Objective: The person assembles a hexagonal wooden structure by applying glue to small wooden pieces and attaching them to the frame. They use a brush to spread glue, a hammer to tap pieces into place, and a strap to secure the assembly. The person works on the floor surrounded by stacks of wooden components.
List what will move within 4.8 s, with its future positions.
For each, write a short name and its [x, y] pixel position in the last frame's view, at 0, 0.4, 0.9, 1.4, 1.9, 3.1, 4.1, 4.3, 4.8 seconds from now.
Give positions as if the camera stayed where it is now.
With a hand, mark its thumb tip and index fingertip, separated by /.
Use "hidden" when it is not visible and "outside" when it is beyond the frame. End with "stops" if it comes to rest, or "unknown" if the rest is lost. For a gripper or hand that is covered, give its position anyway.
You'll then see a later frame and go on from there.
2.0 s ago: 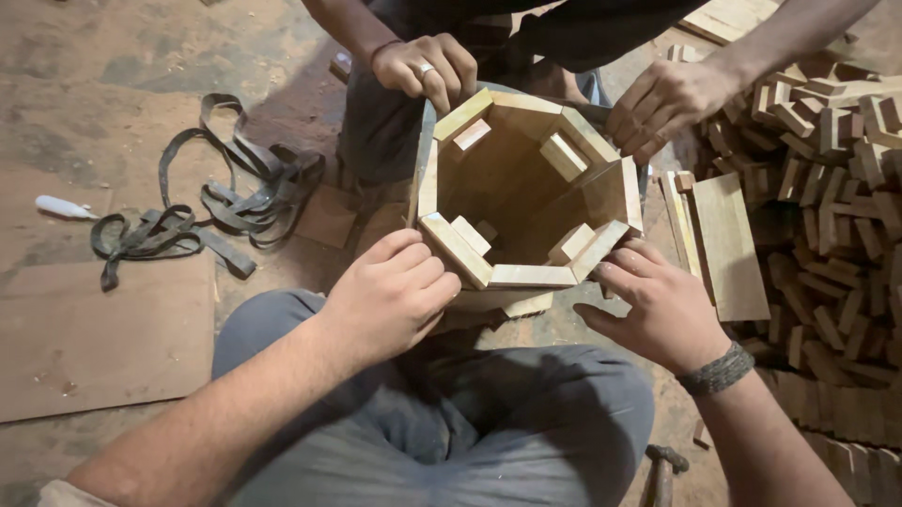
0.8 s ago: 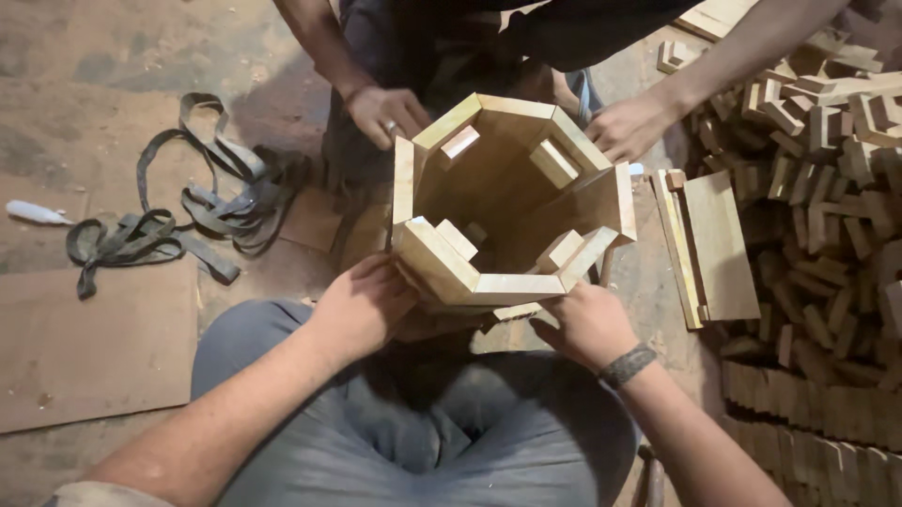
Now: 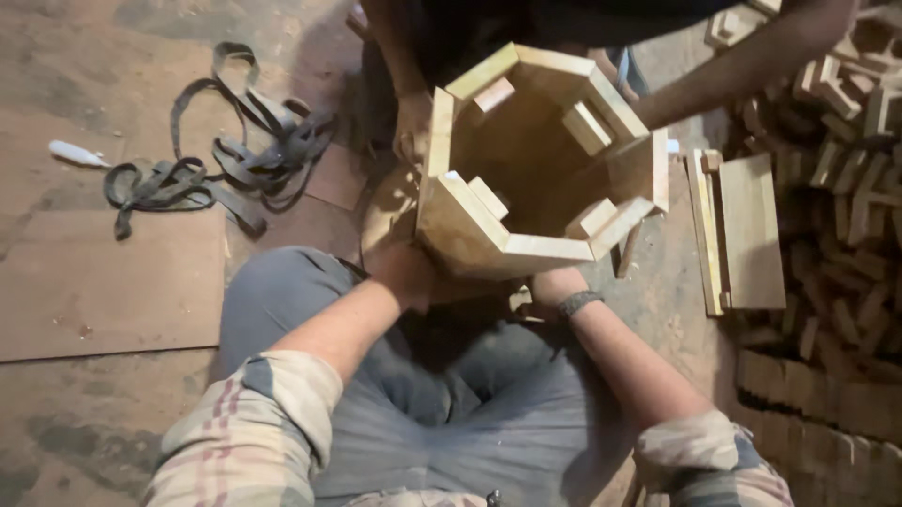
left hand: [420, 306]/[420, 285] [432, 298]/[428, 292] [575, 278]/[597, 195] [578, 263]/[608, 208] [575, 265]/[601, 211] [493, 64]/[524, 17] [337, 70]/[347, 45] [232, 188]/[210, 163] [279, 161]/[266, 155]
right hand: [517, 302]/[524, 281] [509, 303]/[509, 279] [493, 263]/[494, 242] [530, 282]/[538, 277] [524, 253]/[523, 243] [630, 161]/[639, 97] [668, 214]/[651, 203] [634, 252]/[626, 250] [604, 273]/[608, 262]

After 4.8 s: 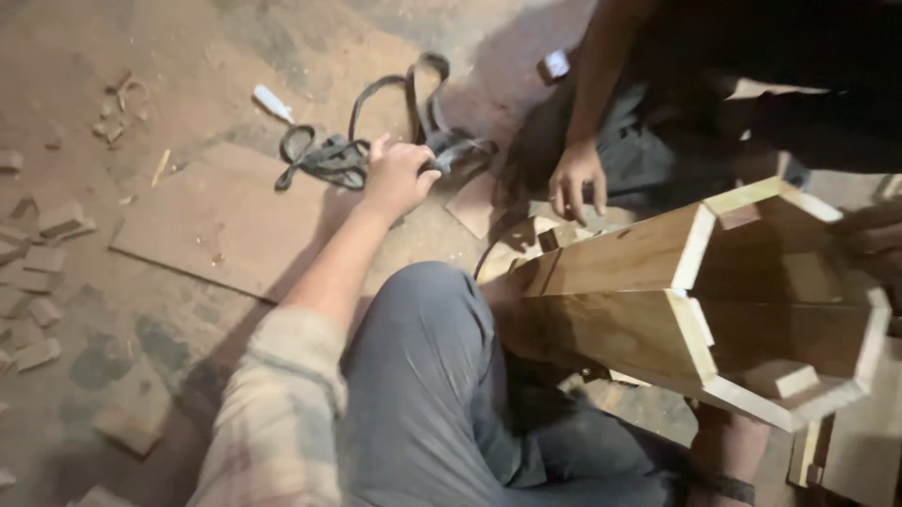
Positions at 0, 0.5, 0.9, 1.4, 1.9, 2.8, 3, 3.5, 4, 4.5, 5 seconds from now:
black rubber band: [434, 162] [423, 148] outside [849, 397] [849, 358] [693, 425] [691, 396] [681, 375] [677, 377] stops
left hand: [441, 173]/[432, 163] [440, 111]/[441, 127] outside/[660, 501] [683, 333]/[673, 334] [739, 238]/[728, 234] [589, 362]/[600, 352] [581, 345]/[589, 335] [573, 337]/[587, 320] stops
right hand: [701, 395]/[709, 385] [710, 423]/[708, 408] outside/[657, 486] outside [892, 446]/outside [743, 487]/[768, 487] [735, 453]/[761, 447] [719, 427]/[739, 400] [716, 421]/[730, 380] [716, 420]/[732, 375] [714, 418]/[727, 373]

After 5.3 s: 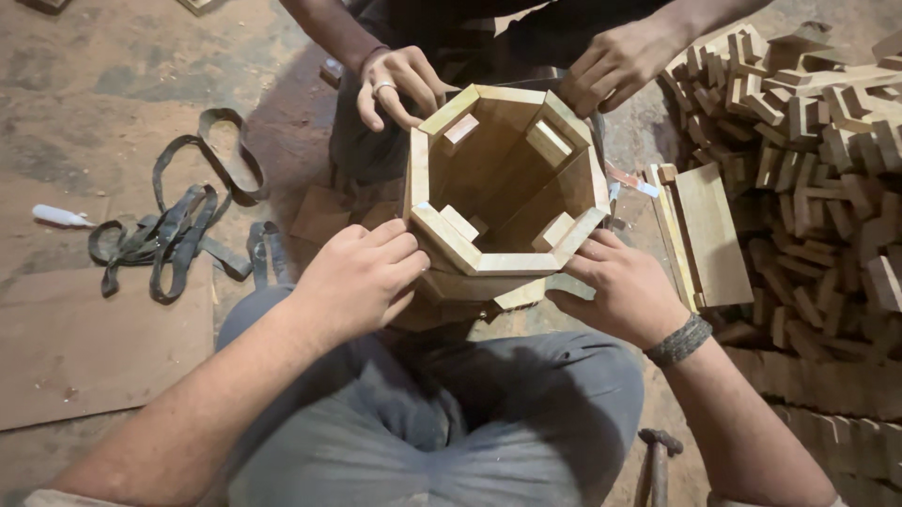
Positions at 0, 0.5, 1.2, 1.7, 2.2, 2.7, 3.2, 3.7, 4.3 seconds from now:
black rubber band: [493, 279] [485, 283] [464, 298] [467, 299] [450, 298] hidden hidden hidden hidden
left hand: [409, 292]/[413, 271] [405, 296]/[404, 283] [391, 320]/[410, 279] [399, 308]/[418, 281] [399, 309]/[384, 309] [504, 281]/[522, 207] [504, 284]/[522, 217] [482, 278]/[476, 246] [267, 219]/[247, 190]
right hand: [556, 297]/[547, 258] [541, 308]/[538, 276] [516, 322]/[519, 296] [513, 306]/[511, 290] [505, 308]/[503, 287] [506, 313]/[516, 302] [561, 282]/[570, 244] [544, 282]/[579, 242] [668, 304]/[675, 286]

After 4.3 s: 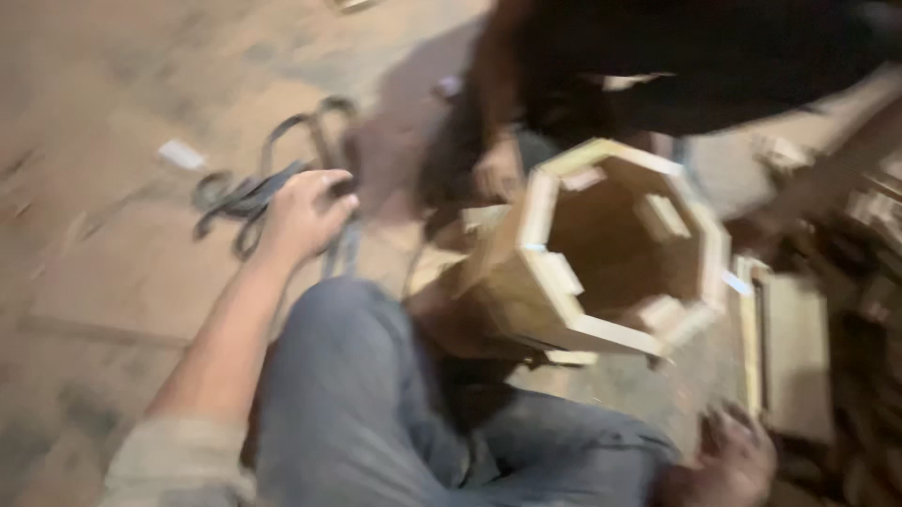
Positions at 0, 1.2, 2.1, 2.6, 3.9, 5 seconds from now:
black rubber band: [264, 208] [491, 425] [701, 271] [642, 269] [562, 333] [574, 336]
left hand: [359, 211]/[350, 179] [481, 454]/[482, 408] [611, 180]/[593, 186] [555, 260]/[569, 226] [487, 320]/[496, 304] [573, 330]/[556, 310]
right hand: [732, 412]/[743, 394] [521, 481]/[550, 413] [724, 295]/[740, 289] [647, 323]/[691, 310] [615, 379]/[630, 353] [635, 435]/[655, 450]

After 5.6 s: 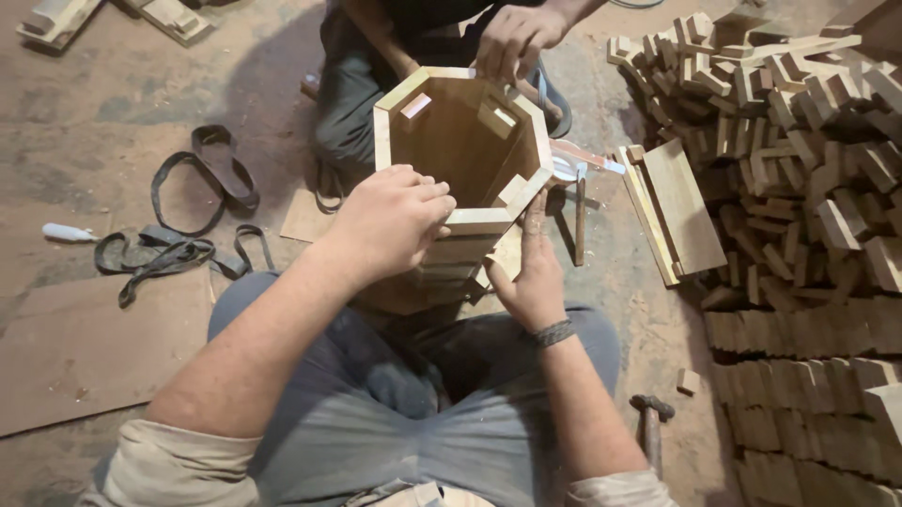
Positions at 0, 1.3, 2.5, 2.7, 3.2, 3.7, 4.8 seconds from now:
hammer with wooden handle: [651, 434] [651, 434] [651, 434] [656, 422] [608, 245] [425, 55] [514, 34]
left hand: [441, 232]/[438, 218] [430, 221]/[413, 155] [379, 115]/[373, 109] [378, 102]/[370, 99] [405, 99]/[404, 102] [414, 109]/[426, 120] [404, 109]/[418, 125]
right hand: [491, 260]/[542, 193] [550, 267]/[548, 257] [608, 433]/[645, 440] [634, 447]/[656, 437] [666, 316]/[663, 296] [533, 151]/[545, 146] [574, 119]/[588, 122]

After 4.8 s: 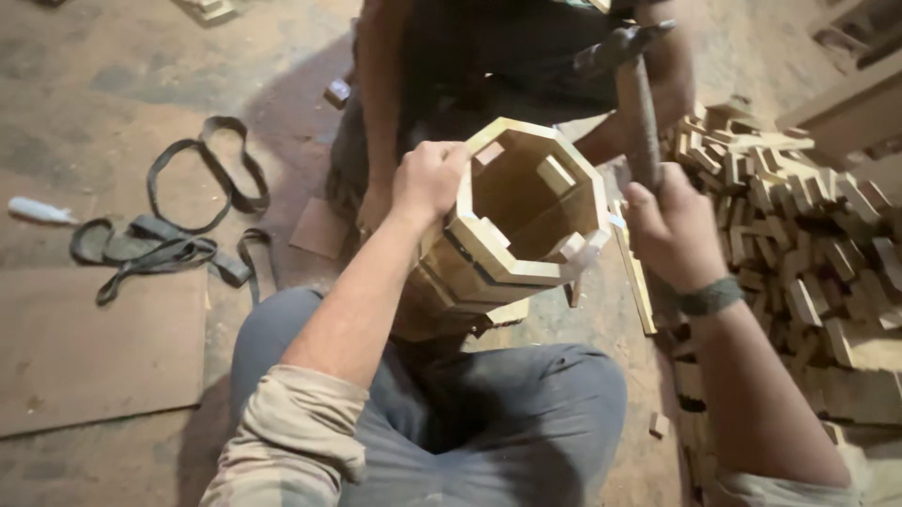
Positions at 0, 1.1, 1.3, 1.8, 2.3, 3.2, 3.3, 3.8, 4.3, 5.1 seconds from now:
hammer with wooden handle: [638, 120] [757, 206] [682, 231] [681, 226] [687, 217] [677, 223] [676, 237] [752, 268] [708, 300] [714, 311]
left hand: [463, 146]/[468, 161] [450, 146]/[451, 163] [452, 142]/[453, 157] [515, 156]/[551, 117] [526, 192]/[560, 143] [521, 183]/[562, 133] [521, 187]/[568, 141] [522, 211]/[584, 169] [523, 220]/[585, 173] [527, 212]/[586, 171]
right hand: [630, 187]/[638, 190] [709, 254]/[709, 257] [665, 274]/[681, 276] [657, 273]/[670, 272] [666, 280]/[680, 284] [649, 277]/[663, 274] [651, 286]/[668, 286] [677, 309]/[683, 309] [666, 323]/[680, 320] [661, 328]/[679, 332]

